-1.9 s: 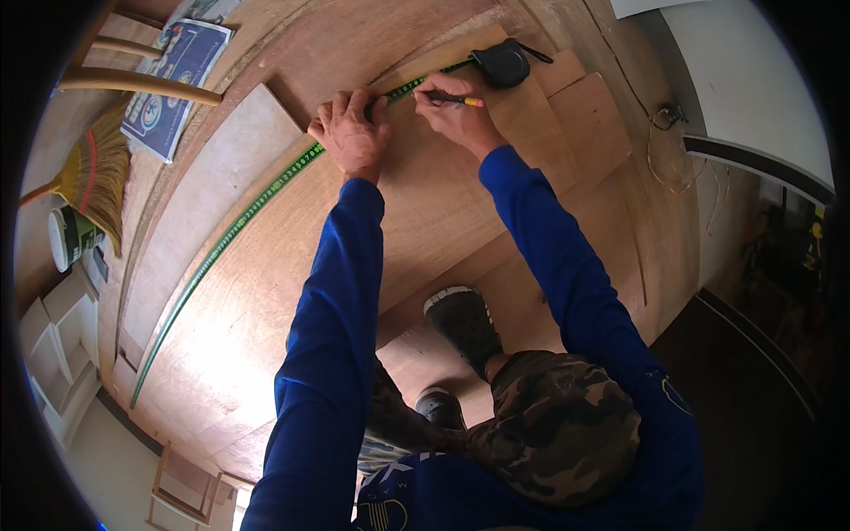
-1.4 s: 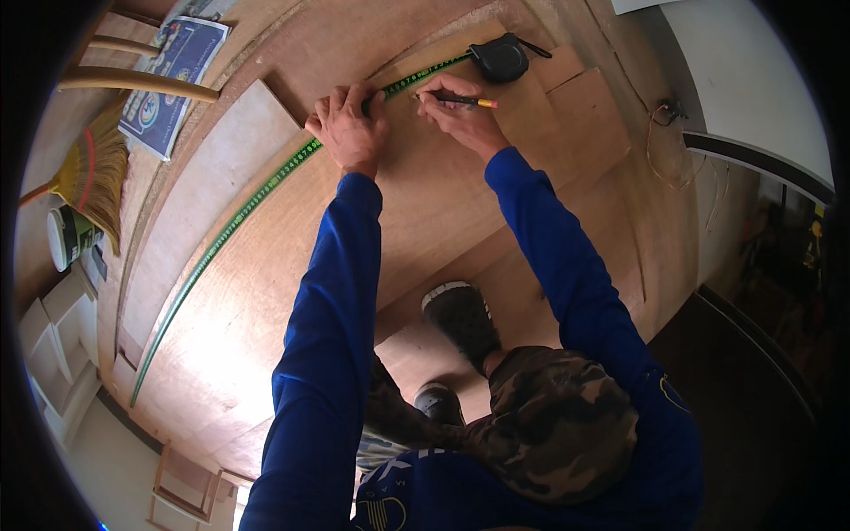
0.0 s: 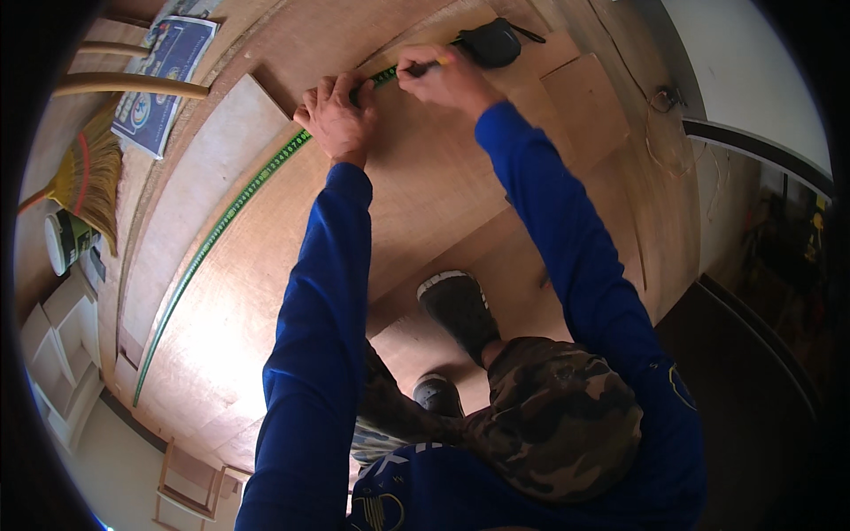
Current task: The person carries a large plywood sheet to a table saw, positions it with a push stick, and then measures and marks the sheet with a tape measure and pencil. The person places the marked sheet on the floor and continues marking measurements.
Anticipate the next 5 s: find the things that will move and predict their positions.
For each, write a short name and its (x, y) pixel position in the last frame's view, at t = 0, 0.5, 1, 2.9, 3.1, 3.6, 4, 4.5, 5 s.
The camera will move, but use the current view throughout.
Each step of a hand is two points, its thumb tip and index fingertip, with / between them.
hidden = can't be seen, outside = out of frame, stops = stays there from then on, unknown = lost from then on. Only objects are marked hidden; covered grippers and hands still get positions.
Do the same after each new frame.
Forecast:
black tape measure with green blade: (491, 44) (484, 42) (490, 48) (568, 206) (562, 208) (546, 172) (545, 152) (551, 156) (560, 167)
black pencil with yellow end: (425, 66) (487, 59) hidden hidden hidden hidden (546, 158) (541, 167) (563, 191)
left hand: (369, 85)/(362, 79) (367, 85)/(359, 78) (272, 180)/(274, 169) (275, 361)/(279, 357) (274, 363)/(274, 359) (258, 362)/(258, 355) (267, 305)/(263, 282) (454, 197)/(451, 188) (442, 197)/(442, 183)
right hand: (410, 84)/(417, 79) (470, 39)/(474, 19) (493, 37)/(482, 23) (569, 168)/(571, 165) (560, 172)/(560, 166) (548, 160)/(540, 152) (531, 159)/(531, 149) (527, 165)/(524, 153) (550, 169)/(543, 152)

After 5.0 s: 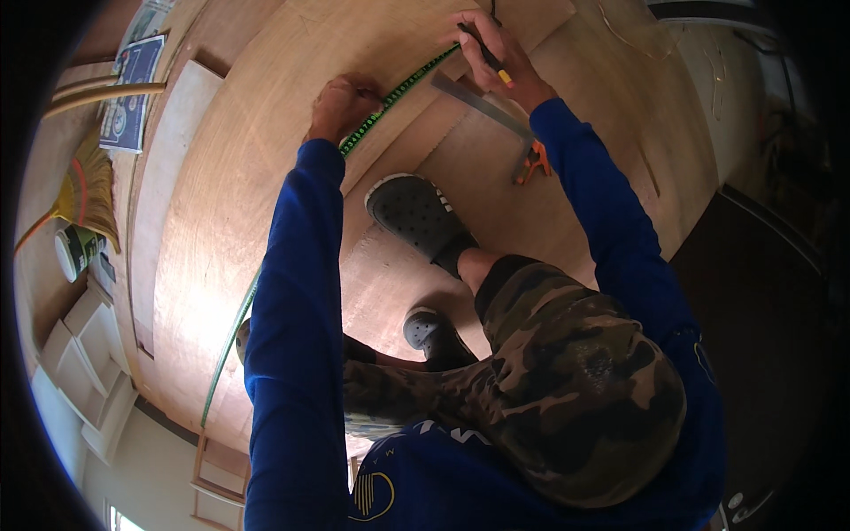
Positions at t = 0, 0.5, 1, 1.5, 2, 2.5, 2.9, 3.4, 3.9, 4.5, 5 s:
black pencil with yellow end: (486, 54) (441, 55) (442, 74) (440, 74) (438, 75) (440, 74) (437, 76) (447, 70) (435, 72) (518, 101) (477, 34)
left hand: (377, 107)/(376, 94) (380, 106)/(375, 94) (381, 106)/(375, 95) (381, 106)/(375, 94) (381, 106)/(377, 94) (380, 105)/(376, 94) (381, 106)/(376, 93) (381, 106)/(376, 93) (383, 106)/(378, 94) (380, 103)/(380, 93) (345, 177)/(349, 167)
right hand: (458, 33)/(449, 23) (411, 78)/(413, 77) (414, 92)/(413, 85) (413, 91)/(413, 83) (412, 89)/(413, 84) (415, 89)/(415, 85) (414, 90)/(415, 86) (419, 90)/(419, 85) (413, 89)/(413, 84) (504, 96)/(502, 86) (483, 56)/(474, 22)

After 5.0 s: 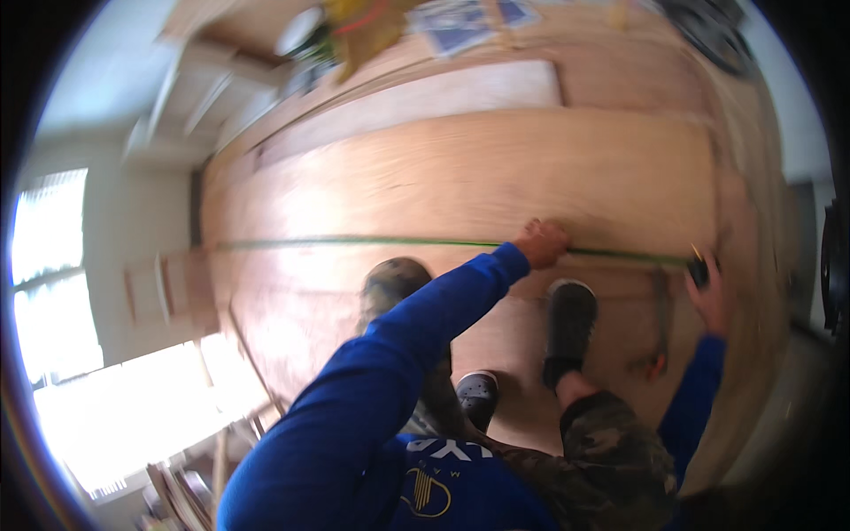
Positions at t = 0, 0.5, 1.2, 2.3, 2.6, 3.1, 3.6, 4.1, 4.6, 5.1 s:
black tape measure with green blade: (697, 271) (700, 296) hidden hidden hidden hidden hidden hidden outside (169, 448)
black pencil with yellow end: (699, 258) (699, 284) hidden hidden hidden hidden hidden (127, 519) (203, 526) (163, 432)
left hand: (551, 252)/(558, 248) (502, 258)/(499, 255) (321, 299)/(334, 287) outside outside outside outside outside outside (152, 511)/(163, 502)
right hand: (689, 274)/(704, 248) (702, 305)/(706, 286) unknown

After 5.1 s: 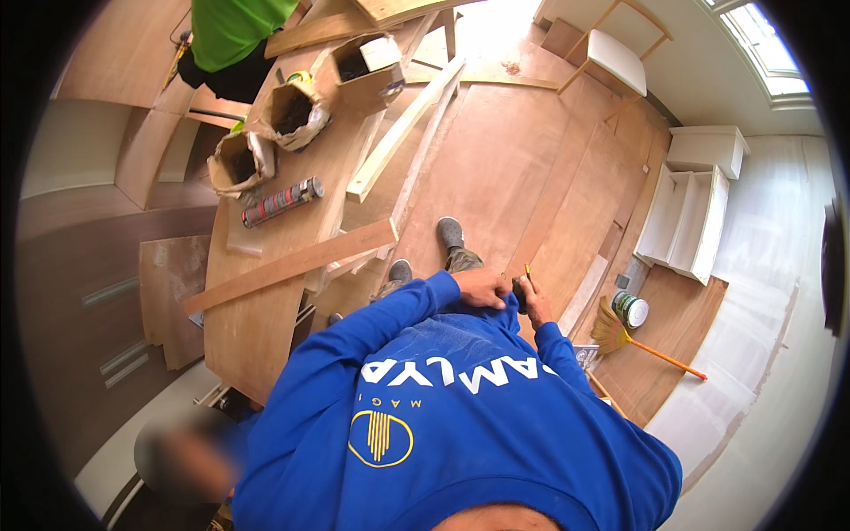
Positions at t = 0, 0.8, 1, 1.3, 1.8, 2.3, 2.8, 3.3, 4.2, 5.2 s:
black tape measure with green blade: (519, 291) (514, 285) (526, 298) (509, 306) (482, 289) (526, 270) (488, 267) (477, 286) stops
black pencil with yellow end: (529, 276) (519, 268) (531, 282) (516, 283) (485, 270) (518, 255) (482, 248) (463, 275) (464, 272) (408, 387)
left hand: (500, 311)/(499, 303) (498, 294)/(496, 282) (514, 309)/(509, 301) (477, 297)/(472, 289) (475, 293)/(467, 294) (485, 275)/(483, 275) (486, 276)/(483, 283) (486, 294)/(484, 298) (457, 358)/(455, 355) (477, 361)/(476, 354)
right hand: (523, 279)/(517, 289) (518, 274)/(514, 285) (532, 285)/(520, 292) (517, 294)/(509, 301) (494, 276)/(489, 281) (522, 253)/(531, 263) (484, 250)/(484, 251) (476, 275)/(472, 274) (466, 275)/(465, 270) (412, 387)/(408, 382)

